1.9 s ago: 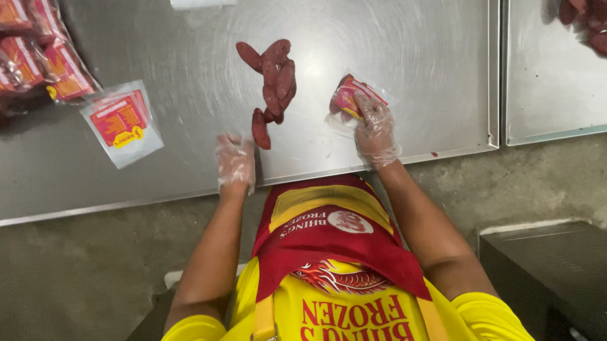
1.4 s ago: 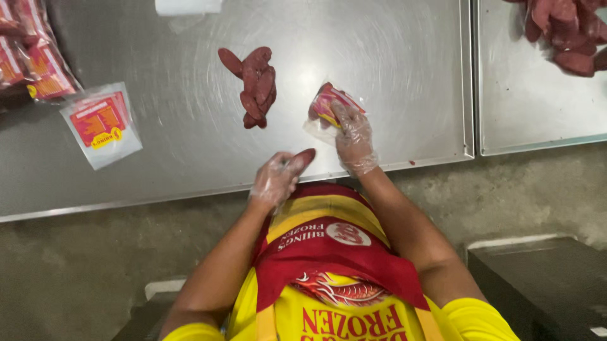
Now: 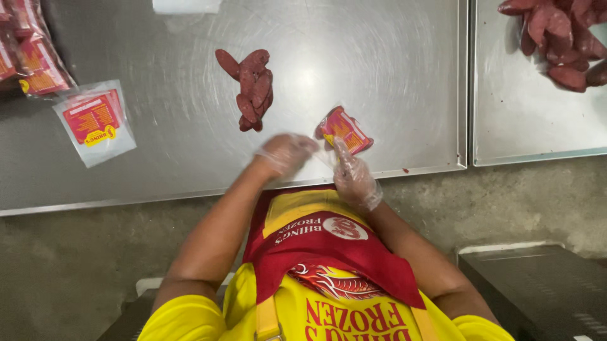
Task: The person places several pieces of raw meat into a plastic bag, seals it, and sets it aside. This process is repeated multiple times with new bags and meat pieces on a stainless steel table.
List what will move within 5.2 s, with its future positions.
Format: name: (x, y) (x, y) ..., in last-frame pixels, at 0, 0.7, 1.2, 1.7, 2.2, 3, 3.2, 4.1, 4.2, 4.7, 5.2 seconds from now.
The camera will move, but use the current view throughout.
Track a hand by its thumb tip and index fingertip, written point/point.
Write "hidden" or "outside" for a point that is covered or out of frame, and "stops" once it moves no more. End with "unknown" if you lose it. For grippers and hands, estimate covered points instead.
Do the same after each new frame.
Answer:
plastic bag with red and yellow label: (343, 133) (336, 139) (327, 134) (317, 133) (324, 127) (330, 147) (342, 143) (315, 151) (315, 153) stops
red meat slice: (247, 81) (244, 82) (289, 163) (310, 157) hidden hidden hidden hidden hidden hidden hidden
red meat slice: (246, 107) (246, 107) (246, 107) (246, 107) (246, 107) (246, 133) (237, 138) hidden hidden hidden hidden
red meat slice: hidden hidden (215, 125) (215, 125) (215, 125) (215, 125) (215, 125) (215, 125) (208, 158) (246, 190) hidden
left hand: (307, 146)/(311, 143) (248, 87)/(243, 80) (281, 161)/(276, 159) (305, 163)/(302, 158) (307, 146)/(313, 146) (246, 133)/(255, 124) (241, 148)/(241, 144) (273, 165)/(266, 159) (243, 154)/(234, 135) (251, 186)/(254, 181) (294, 162)/(289, 163)
right hand: (339, 165)/(334, 139) (355, 151)/(348, 150) (342, 146)/(335, 139) (320, 126)/(309, 117) (288, 146)/(276, 130) (330, 130)/(338, 110) (329, 167)/(336, 142) (304, 176)/(308, 161) (302, 177)/(311, 158) (304, 171)/(305, 158) (300, 178)/(300, 166)

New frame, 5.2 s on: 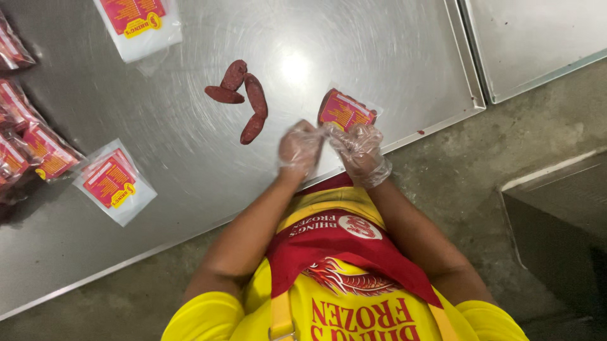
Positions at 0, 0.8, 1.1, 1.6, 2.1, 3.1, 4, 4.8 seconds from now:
plastic bag with red and yellow label: (345, 114) (344, 116) (347, 116) (351, 115) (347, 116) (355, 112) (348, 118) (359, 112)
red meat slice: (252, 129) (330, 155) (343, 159) (340, 151) hidden hidden hidden hidden
red meat slice: (256, 95) (256, 95) (256, 95) (256, 95) (256, 95) (266, 88) (254, 141) (285, 132)
left hand: (323, 129)/(318, 133) (322, 160)/(324, 155) (346, 149)/(343, 154) (338, 155)/(339, 150) (345, 143)/(347, 142) (274, 102)/(256, 88) (337, 138)/(336, 134) (279, 149)/(279, 144)
right hand: (334, 144)/(330, 131) (342, 144)/(342, 126) (349, 146)/(345, 129) (350, 143)/(348, 128) (347, 144)/(346, 133) (348, 140)/(356, 117) (341, 146)/(337, 137) (345, 133)/(340, 123)

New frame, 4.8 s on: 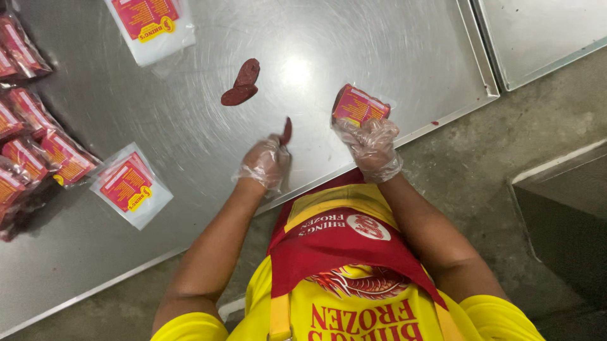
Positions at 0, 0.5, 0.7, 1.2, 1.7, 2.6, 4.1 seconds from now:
plastic bag with red and yellow label: (359, 109) (349, 113) (349, 114) (351, 111) (349, 116) (358, 118) (358, 112)
red meat slice: (286, 132) (326, 145) hidden hidden hidden hidden hidden
red meat slice: (238, 95) (238, 95) (238, 95) (232, 93) (262, 150) (262, 150) (340, 146)
red meat slice: (247, 73) (247, 73) (247, 73) (249, 87) (306, 152) hidden hidden
left hand: (281, 149)/(281, 144) (329, 155)/(333, 150) (338, 140)/(342, 142) (253, 94)/(239, 85) (306, 162)/(305, 152) (348, 149)/(352, 149) (337, 155)/(337, 143)
right hand: (346, 131)/(340, 121) (336, 145)/(330, 130) (335, 144)/(339, 137) (346, 134)/(339, 110) (347, 145)/(349, 128) (358, 152)/(356, 137) (349, 143)/(343, 135)

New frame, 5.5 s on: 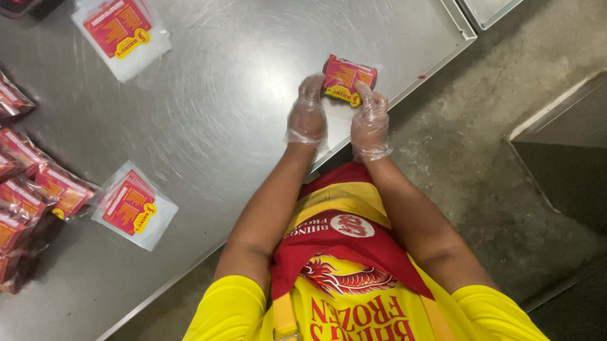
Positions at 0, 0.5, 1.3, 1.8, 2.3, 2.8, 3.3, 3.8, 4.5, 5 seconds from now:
plastic bag with red and yellow label: (348, 81) (346, 102) (376, 100) (397, 101) (310, 105) (303, 97) (301, 102) (277, 128) (89, 238) (23, 225)
left hand: (314, 100)/(324, 76) (341, 112)/(330, 102) (370, 90)/(364, 48) (365, 65)/(370, 76) (291, 88)/(290, 82) (303, 98)/(307, 101) (298, 100)/(299, 82) (281, 127)/(276, 112) (103, 241)/(100, 244) (41, 207)/(38, 224)
right hand: (361, 108)/(358, 82) (360, 100)/(342, 75) (391, 83)/(362, 74) (405, 96)/(353, 88) (302, 86)/(299, 81) (314, 95)/(308, 94) (312, 67)/(308, 46) (281, 95)/(276, 79) (280, 118)/(276, 114) (282, 105)/(281, 103)

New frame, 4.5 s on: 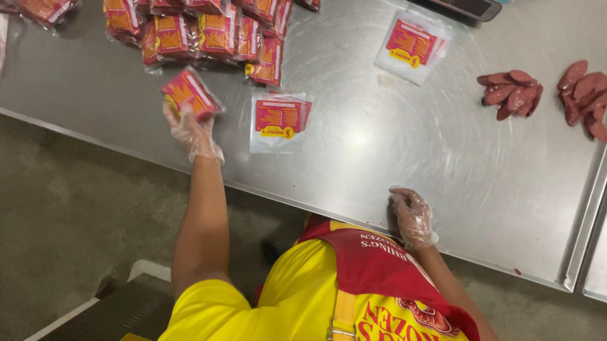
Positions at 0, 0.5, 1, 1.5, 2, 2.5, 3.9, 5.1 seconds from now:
plastic bag with red and yellow label: (192, 95) (178, 32) (162, 37) hidden hidden hidden hidden hidden
plastic bag with red and yellow label: (278, 123) (278, 123) (278, 123) (278, 123) (278, 123) (278, 123) (351, 200) (439, 172)
small pile of red meat slices: (510, 93) (510, 93) (510, 93) (575, 84) (530, 130) (369, 175) stops
left hand: (187, 105)/(169, 100) (193, 38)/(165, 37) (330, 66)/(330, 66) (582, 109)/(591, 81) (527, 147)/(519, 135) (351, 173)/(343, 158) (361, 197)/(356, 196) (351, 175)/(350, 160)
right hand: (395, 197)/(392, 192) (401, 193)/(399, 190) (407, 196)/(400, 194) (501, 249)/(498, 245) (509, 247)/(505, 242) (469, 223)/(468, 222) (366, 199)/(364, 179) (436, 186)/(437, 182)

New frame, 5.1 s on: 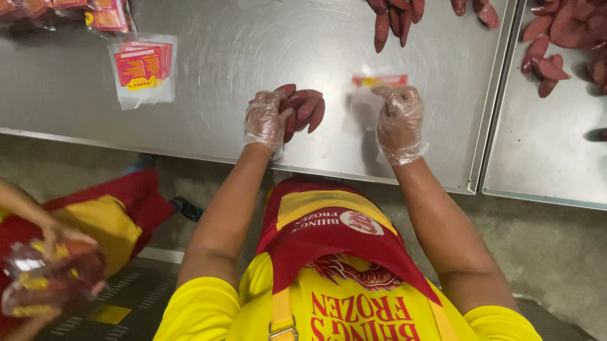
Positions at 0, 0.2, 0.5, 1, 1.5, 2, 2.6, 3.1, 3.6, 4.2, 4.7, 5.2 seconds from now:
plastic bag with red and yellow label: (378, 87) (357, 123) (354, 129) (350, 128) (350, 126) (352, 121) (350, 129) (352, 120) (349, 117) (350, 123) (345, 115) (359, 127)
red meat slice: hidden hidden (311, 160) (331, 178) (333, 141) (337, 110) (333, 118) (335, 109) (338, 105) hidden hidden hidden
red meat slice: (262, 104) (262, 104) (262, 104) (262, 104) (262, 104) (262, 104) (261, 120) (333, 141) hidden hidden hidden hidden
red meat slice: (285, 91) (285, 91) (285, 91) (285, 91) (285, 91) (285, 91) (285, 91) (285, 91) (285, 91) (282, 80) (344, 136) hidden
left hand: (287, 113)/(283, 97) (280, 104)/(274, 99) (307, 152)/(306, 165) (330, 186)/(330, 183) (333, 154)/(324, 154) (323, 137)/(323, 134) (271, 139)/(266, 139) (326, 157)/(319, 151) (341, 133)/(341, 130) (277, 91)/(269, 90) (332, 146)/(328, 146) (302, 133)/(295, 122)
right hand: (371, 103)/(371, 97) (353, 128)/(349, 120) (346, 138)/(343, 122) (332, 142)/(342, 118) (339, 144)/(334, 128) (346, 144)/(334, 126) (351, 147)/(343, 125) (351, 135)/(344, 115) (345, 136)/(339, 117) (361, 141)/(354, 115) (352, 144)/(347, 118) (359, 161)/(357, 140)

